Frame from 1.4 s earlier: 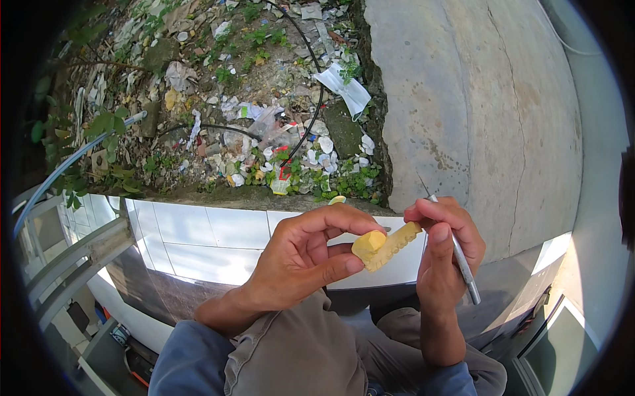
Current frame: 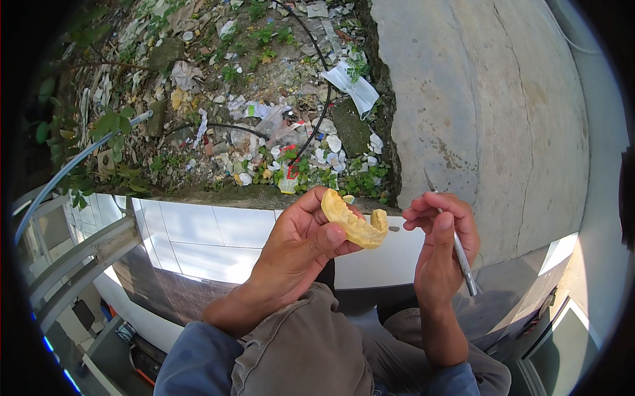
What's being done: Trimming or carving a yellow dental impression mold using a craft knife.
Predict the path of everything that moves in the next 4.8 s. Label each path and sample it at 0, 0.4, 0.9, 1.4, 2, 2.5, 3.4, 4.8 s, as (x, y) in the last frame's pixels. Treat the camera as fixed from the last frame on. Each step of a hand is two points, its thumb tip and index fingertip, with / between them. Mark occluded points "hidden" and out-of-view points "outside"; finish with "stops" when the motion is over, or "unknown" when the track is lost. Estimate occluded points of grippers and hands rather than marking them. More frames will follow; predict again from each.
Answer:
yellow dental mold: (355, 224) (356, 223) (358, 227) (359, 226) (362, 227) (369, 230) (306, 195) (293, 193)
silver craft knife: (456, 244) (454, 246) (452, 247) (439, 244) (445, 248) (451, 243) (387, 229) (377, 226)
left hand: (337, 227)/(346, 205) (331, 218)/(355, 197) (313, 205)/(353, 205) (313, 202)/(356, 201) (325, 206)/(362, 193) (333, 221)/(366, 191) (273, 188)/(287, 164) (302, 210)/(298, 187)
right hand: (449, 214)/(428, 194) (444, 219)/(425, 197) (436, 219)/(425, 196) (401, 234)/(410, 205) (405, 240)/(418, 210) (413, 233)/(425, 205) (371, 213)/(374, 208) (361, 210)/(365, 208)

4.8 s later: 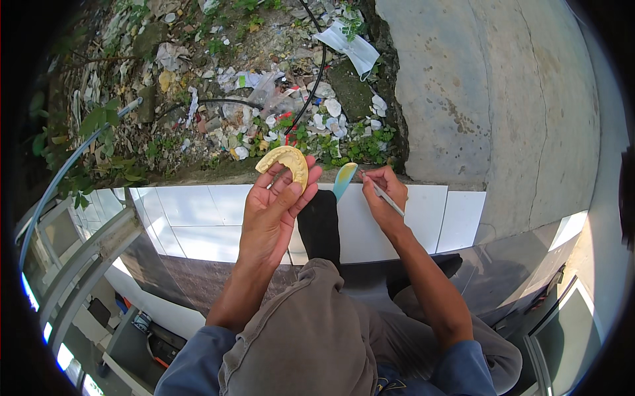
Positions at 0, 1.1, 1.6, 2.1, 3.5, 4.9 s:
yellow dental mold: (286, 164) (297, 204) (321, 251) (321, 266) (260, 202) (283, 268)
silver craft knife: (384, 195) (411, 284) (406, 304) (410, 309) (382, 196) (383, 306)
left hand: (297, 183)/(292, 158) (317, 257)/(313, 163) (338, 280)/(325, 178) (333, 281)/(329, 195) (280, 210)/(267, 159) (315, 269)/(298, 211)
right hand: (366, 179)/(370, 176) (369, 263)/(393, 244) (369, 293)/(391, 268) (372, 281)/(389, 273) (363, 179)/(366, 177) (345, 279)/(364, 271)

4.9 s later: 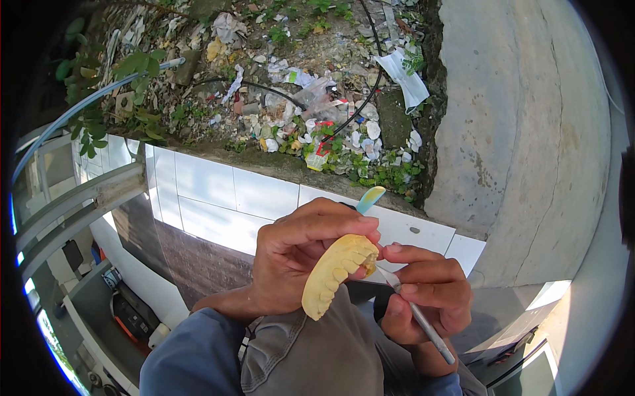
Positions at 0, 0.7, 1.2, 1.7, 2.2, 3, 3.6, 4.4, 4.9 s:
yellow dental mold: (338, 269) (341, 277) (342, 276) (342, 276) (335, 266) (333, 267) (343, 248) stops
silver craft knife: (418, 315) (415, 319) (417, 318) (428, 316) (432, 314) (426, 315) (431, 298) (426, 296) (420, 289)
left hand: (363, 276)/(371, 221) (364, 282)/(372, 227) (366, 282)/(374, 226) (367, 284)/(378, 223) (367, 279)/(371, 228) (364, 282)/(367, 235) (364, 283)/(368, 218) (369, 278)/(368, 212) (369, 268)/(371, 206)
right hand: (385, 288)/(411, 283) (381, 298)/(406, 287) (383, 295)/(408, 288) (393, 301)/(415, 283) (391, 286)/(418, 282) (389, 299)/(411, 282) (373, 286)/(403, 256) (365, 287)/(401, 250) (365, 272)/(393, 245)

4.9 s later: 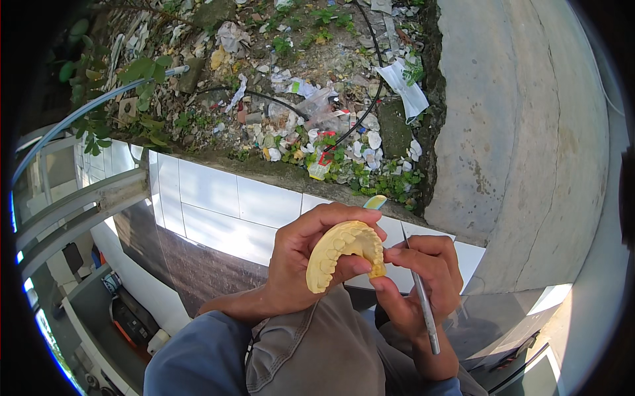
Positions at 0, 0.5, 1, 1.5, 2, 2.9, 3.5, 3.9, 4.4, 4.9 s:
yellow dental mold: (345, 249) (348, 233) (390, 219) (405, 236) (409, 241) (367, 227) (336, 202) (339, 204) (342, 207) (347, 254)
silver craft knife: (421, 291) (418, 280) (448, 262) (454, 256) (459, 254) (435, 271) (398, 235) (399, 236) (399, 233) (443, 289)
left hand: (372, 271)/(373, 212) (367, 244)/(375, 204) (364, 225)/(389, 189) (396, 254)/(402, 194) (394, 264)/(409, 204) (376, 241)/(379, 196) (348, 205)/(347, 182) (352, 209)/(346, 183) (355, 213)/(348, 185) (367, 266)/(378, 216)
right hand: (367, 276)/(394, 249) (370, 260)/(392, 239) (413, 239)/(424, 224) (426, 231)/(429, 219) (433, 230)/(436, 215) (401, 248)/(406, 234) (386, 215)/(391, 210) (386, 214)/(390, 208) (386, 216)/(389, 210) (413, 271)/(426, 253)

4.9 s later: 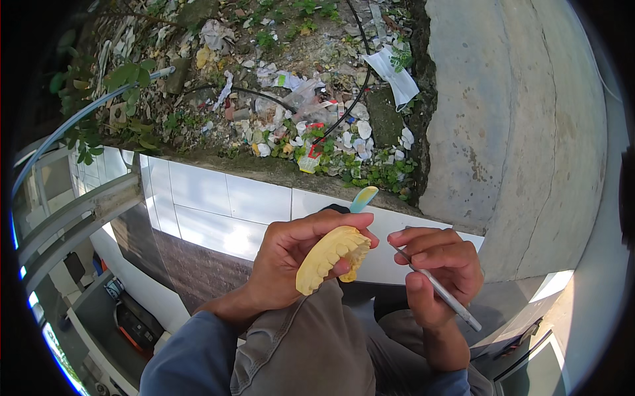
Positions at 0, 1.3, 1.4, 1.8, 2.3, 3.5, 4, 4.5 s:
yellow dental mold: (333, 254) (344, 295) (344, 295) (348, 297) (346, 296) (336, 265) (333, 249) (331, 236)
silver craft knife: (439, 290) hidden hidden (426, 326) (441, 322) (421, 311) (427, 304) (399, 233)
left hand: (355, 268)/(366, 211) (350, 298)/(373, 238) (351, 299)/(373, 239) (351, 304)/(374, 241) (351, 299)/(374, 240) (357, 292)/(371, 225) (355, 269)/(368, 216) (341, 249)/(357, 209)

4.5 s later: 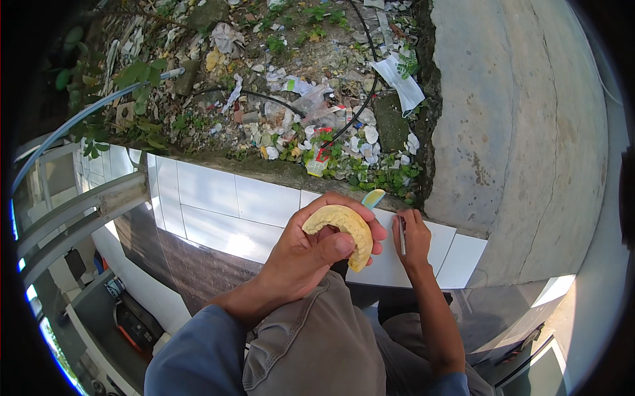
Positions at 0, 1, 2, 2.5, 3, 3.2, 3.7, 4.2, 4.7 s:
yellow dental mold: (341, 229) (397, 240) outside hidden (590, 329) (589, 331) (582, 304) (590, 272) (592, 275)
silver craft knife: (402, 235) (429, 260) hidden hidden hidden hidden hidden (563, 374) (559, 373)
light blue plastic spatula: (372, 199) (372, 199) hidden hidden hidden (587, 340) (579, 320) (582, 312) (583, 315)
left hand: (351, 239)/(364, 205) (368, 235)/(362, 208) unknown
right hand: (399, 219)/(402, 216) (406, 247)/(408, 239) unknown

